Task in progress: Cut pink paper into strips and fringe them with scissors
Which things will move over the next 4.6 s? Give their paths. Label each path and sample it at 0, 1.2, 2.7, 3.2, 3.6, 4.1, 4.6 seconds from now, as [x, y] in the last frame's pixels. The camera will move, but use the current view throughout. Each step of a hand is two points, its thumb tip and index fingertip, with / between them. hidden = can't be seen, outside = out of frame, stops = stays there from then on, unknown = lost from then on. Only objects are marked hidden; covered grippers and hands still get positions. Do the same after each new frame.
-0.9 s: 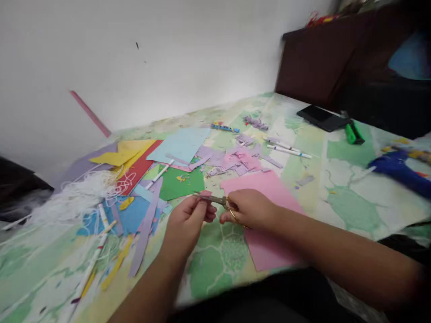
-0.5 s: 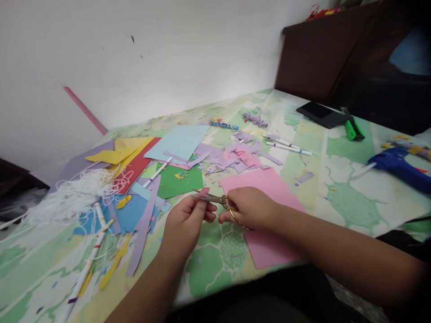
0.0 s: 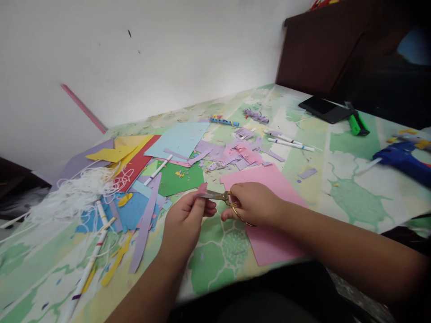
pink paper strip: [203, 189] [204, 192] [206, 191] stops
left hand: [205, 196]/[211, 200] [208, 200]/[213, 206] [208, 203]/[213, 211] [209, 204]/[213, 215] [208, 204]/[212, 215] [211, 205]/[216, 220] [211, 204]/[215, 215]

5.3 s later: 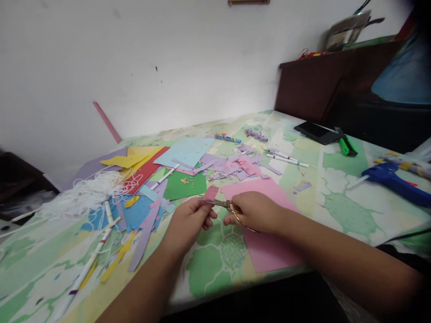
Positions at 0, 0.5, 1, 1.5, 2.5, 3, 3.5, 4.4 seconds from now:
pink paper strip: [210, 195] [208, 191] [211, 192] [209, 201] [211, 191] [211, 197] [203, 188] [211, 188]
left hand: [212, 202]/[214, 212] [211, 203]/[215, 210] [212, 203]/[214, 212] [209, 204]/[215, 208] [208, 204]/[210, 215] [207, 203]/[210, 213] [204, 200]/[204, 214] [209, 204]/[209, 217]

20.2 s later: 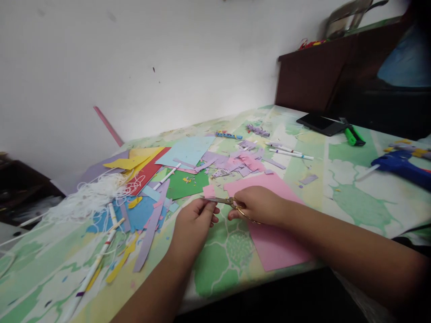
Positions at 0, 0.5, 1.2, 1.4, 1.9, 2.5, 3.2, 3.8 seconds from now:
gold-handled scissors: [230, 201] [235, 198] [256, 153] [259, 138] [285, 170] outside outside [345, 310]
pink paper strip: [209, 192] [208, 189] [244, 161] [248, 147] hidden hidden hidden hidden
pink paper sheet: [272, 226] [272, 226] [272, 226] [272, 226] [277, 216] [318, 276] [316, 290] [309, 273]
left hand: [215, 201]/[218, 209] [209, 198]/[212, 202] [227, 211]/[231, 206] [235, 220]/[238, 213] [253, 241]/[250, 215] [272, 302]/[274, 319] [270, 286]/[272, 312] [241, 229]/[235, 224]
right hand: [228, 218]/[240, 210] [233, 214]/[248, 207] [249, 170]/[253, 172] [260, 148]/[266, 149] [291, 182]/[296, 187] outside [317, 312]/outside outside

